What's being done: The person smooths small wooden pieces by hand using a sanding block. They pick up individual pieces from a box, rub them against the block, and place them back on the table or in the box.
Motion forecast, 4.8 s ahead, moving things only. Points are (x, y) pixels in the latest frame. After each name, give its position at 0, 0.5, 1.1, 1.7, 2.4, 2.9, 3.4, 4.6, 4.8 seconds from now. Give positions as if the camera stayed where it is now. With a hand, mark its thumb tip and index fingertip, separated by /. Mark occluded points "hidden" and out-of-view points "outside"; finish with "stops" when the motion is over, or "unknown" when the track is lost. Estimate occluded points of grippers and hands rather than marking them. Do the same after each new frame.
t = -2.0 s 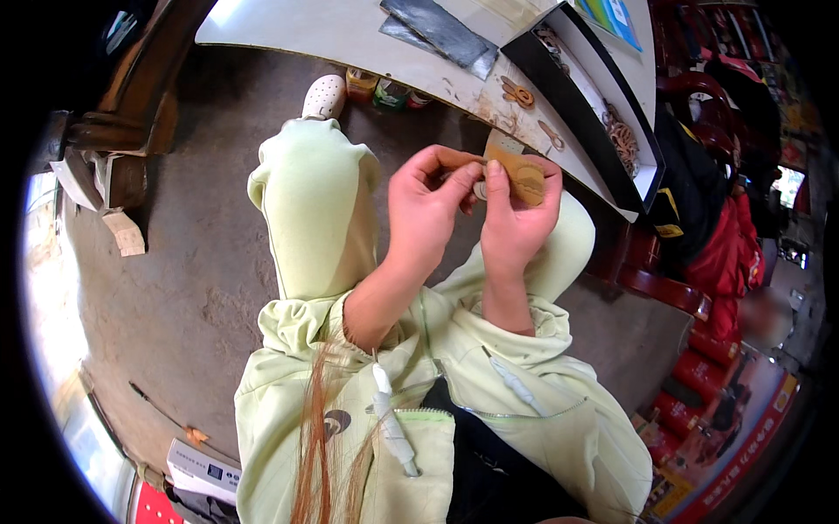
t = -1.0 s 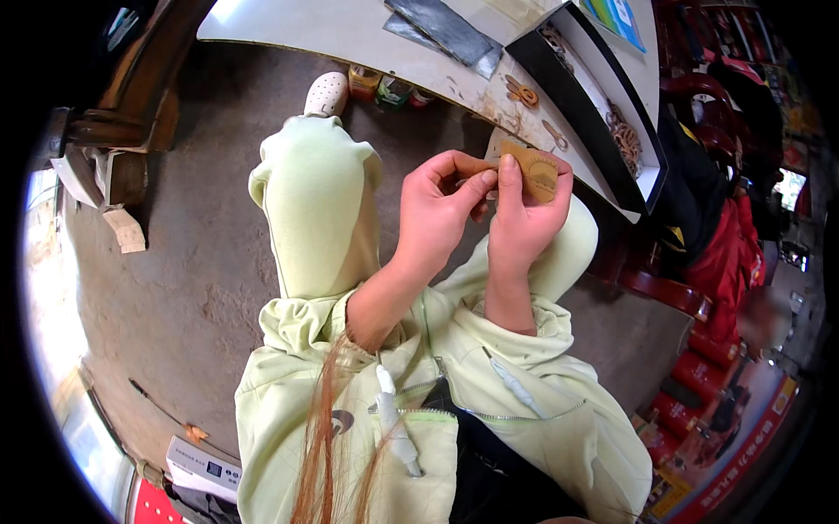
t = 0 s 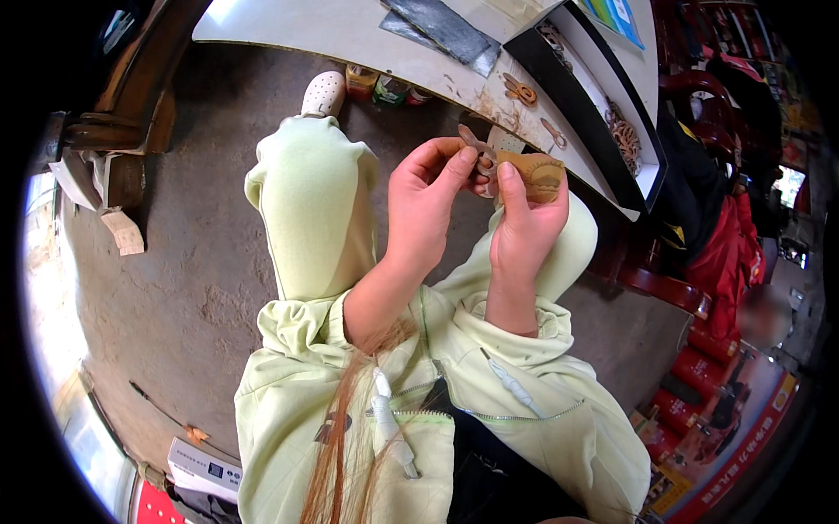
small carved wooden ring piece: (481, 155) (472, 155) (475, 158) (474, 158) (487, 189) (485, 161) (483, 161) (499, 182) (492, 165)
tan-backed sandpaper sheet: (532, 176) (514, 179) (513, 176) (512, 176) (525, 173) (541, 175) (530, 180) (543, 175) (556, 174)
left hand: (470, 153)/(477, 147) (468, 156)/(471, 162) (475, 163)/(480, 168) (473, 159)/(477, 165) (485, 168)/(487, 177) (473, 156)/(481, 159) (475, 157)/(481, 155) (490, 170)/(495, 172) (481, 161)/(488, 162)
right hand: (506, 166)/(528, 157) (492, 165)/(515, 167) (494, 161)/(517, 163) (495, 163)/(515, 165) (501, 160)/(521, 160) (519, 166)/(537, 152) (504, 164)/(521, 164) (524, 158)/(532, 159) (537, 163)/(541, 157)

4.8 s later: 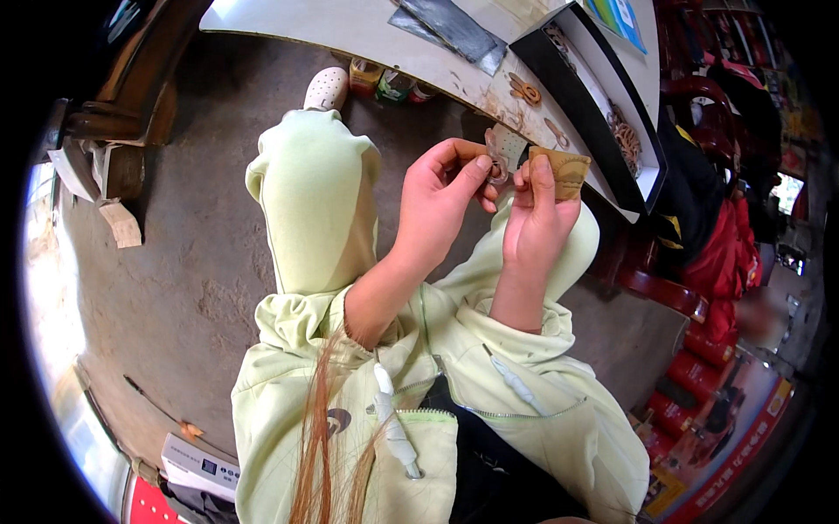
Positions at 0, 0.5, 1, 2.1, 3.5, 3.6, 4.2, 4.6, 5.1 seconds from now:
small carved wooden ring piece: (497, 162) (493, 158) (493, 158) (497, 161) (489, 160) (488, 158) (476, 150) (478, 147) (451, 141)
tan-backed sandpaper sheet: (560, 173) (546, 171) (534, 174) (530, 180) (556, 174) (555, 172) (540, 173) (551, 182) (489, 163)
left hand: (486, 158)/(492, 159) (484, 158)/(490, 154) (489, 162)/(496, 149) (488, 168)/(494, 164) (476, 153)/(483, 144) (474, 153)/(482, 144) (467, 152)/(475, 147) (469, 153)/(475, 143) (440, 146)/(444, 134)
right hand: (541, 162)/(545, 157) (520, 162)/(532, 155) (509, 160)/(522, 158) (503, 163)/(518, 167) (541, 165)/(543, 156) (542, 164)/(540, 154) (541, 161)/(530, 158) (556, 167)/(537, 180) (487, 171)/(501, 159)

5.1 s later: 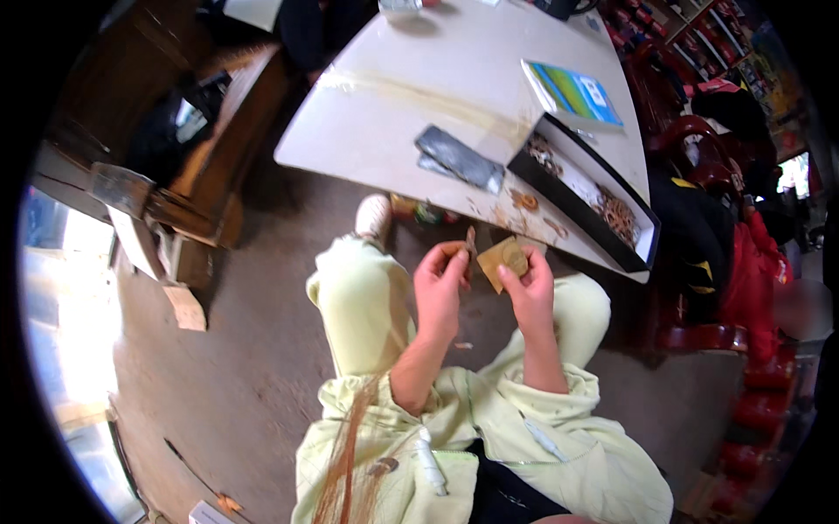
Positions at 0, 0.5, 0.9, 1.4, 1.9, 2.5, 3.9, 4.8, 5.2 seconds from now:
small carved wooden ring piece: (471, 249) (465, 271) (459, 304) hidden hidden (517, 233) (477, 209) (478, 207) (479, 216)
tan-backed sandpaper sheet: (502, 261) (490, 291) (481, 329) (480, 334) (535, 312) (519, 254) (502, 243) (533, 254) (538, 238)
narrow sandpaper strip: hidden hidden hidden hidden hidden hidden (477, 236) (503, 241) (502, 239)
left hand: (463, 253)/(465, 244) (461, 286)/(465, 280) (462, 316)/(458, 314) (464, 314)/(456, 318) (518, 279)/(509, 288) (517, 236)/(506, 247) (475, 219)/(470, 227) (479, 242)/(487, 225) (485, 245)/(483, 239)
right hand: (501, 267)/(510, 256) (483, 291)/(492, 288) (471, 331)/(481, 321) (478, 341)/(484, 330) (535, 312)/(532, 296) (515, 257)/(524, 248) (508, 267)/(511, 256) (525, 264)/(534, 253) (538, 247)/(543, 239)

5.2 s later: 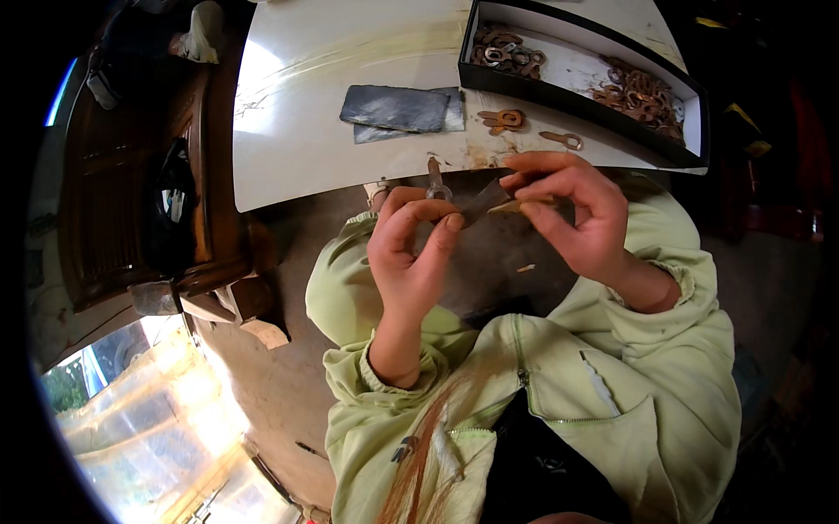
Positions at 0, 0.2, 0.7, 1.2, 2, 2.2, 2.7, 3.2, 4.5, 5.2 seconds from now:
small carved wooden ring piece: (437, 187) (431, 184) (439, 183) (467, 187) (467, 172) (456, 169) (460, 173) (484, 170) (492, 195) (492, 200)
tan-backed sandpaper sheet: (514, 204) (520, 194) (544, 126) (530, 129) stops
narrow sandpaper strip: (480, 203) (475, 197) (482, 192) (508, 206) (505, 184) (507, 185) (506, 190) (517, 179) (488, 161) (488, 167)
left hand: (457, 221)/(453, 214) (451, 216)/(446, 211) (459, 212)/(454, 207) (483, 219)/(480, 212) (498, 211)/(490, 186) (491, 208)/(482, 178) (489, 208)/(483, 184) (490, 207)/(491, 181) (496, 202)/(497, 198) (497, 208)/(497, 201)
right hand: (526, 206)/(528, 194) (528, 190)/(520, 181) (548, 133)/(543, 107) (522, 196)/(504, 172) (530, 185)/(533, 176) (535, 189)/(529, 182) (529, 201)/(522, 196) (527, 175)/(523, 161) (499, 172)/(517, 167) (500, 175)/(518, 172)

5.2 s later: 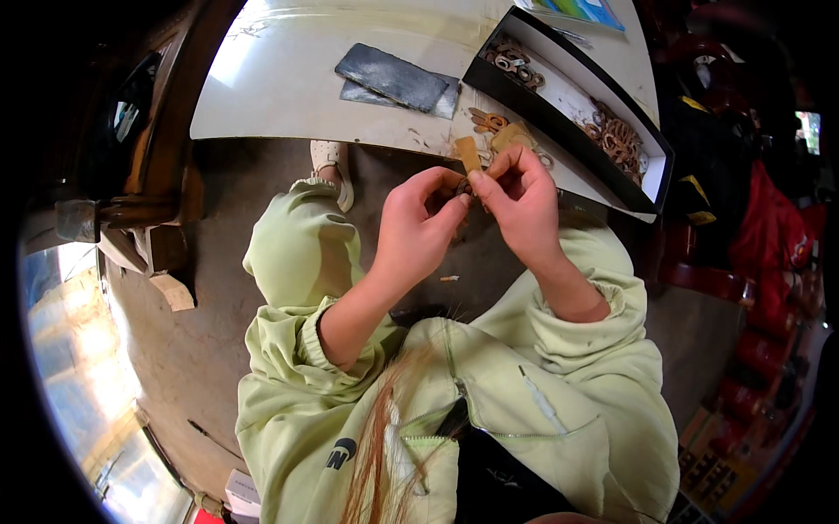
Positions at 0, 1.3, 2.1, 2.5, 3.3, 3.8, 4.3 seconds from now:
small carved wooden ring piece: (464, 189) (471, 169) (472, 171) (471, 168) (467, 162) (464, 167) (473, 164)
narrow sandpaper strip: (469, 157) (547, 154) (488, 158) (475, 155) (478, 150) (480, 146) (486, 144)
left hand: (468, 197)/(468, 191) (471, 181)/(474, 182) (473, 181)/(476, 183) (493, 204)/(495, 210) (466, 170)/(474, 171) stops
right hand: (479, 168)/(496, 170) (558, 157)/(540, 161) (489, 171)/(500, 172) (489, 163)/(500, 168) stops

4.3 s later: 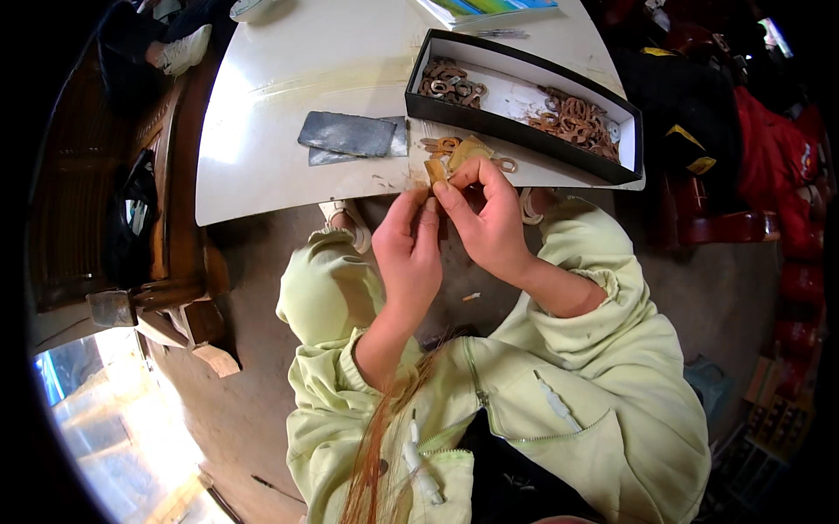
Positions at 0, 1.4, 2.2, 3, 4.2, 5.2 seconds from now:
small carved wooden ring piece: (430, 194) (429, 187) (432, 194) (440, 192) (451, 206) (446, 206)
narrow sandpaper strip: (435, 173) (440, 180) (440, 178) (467, 148) (449, 169) (440, 179)
left hand: (428, 202)/(433, 197) (430, 204)/(429, 198) (432, 205)/(431, 199) (433, 202)/(444, 200) (451, 219)/(446, 214) (445, 214)/(444, 209)
right hand: (439, 191)/(455, 192) (443, 193)/(462, 197) (441, 192)/(460, 195) (470, 155)/(475, 162) (451, 180)/(469, 186) (446, 184)/(467, 188)

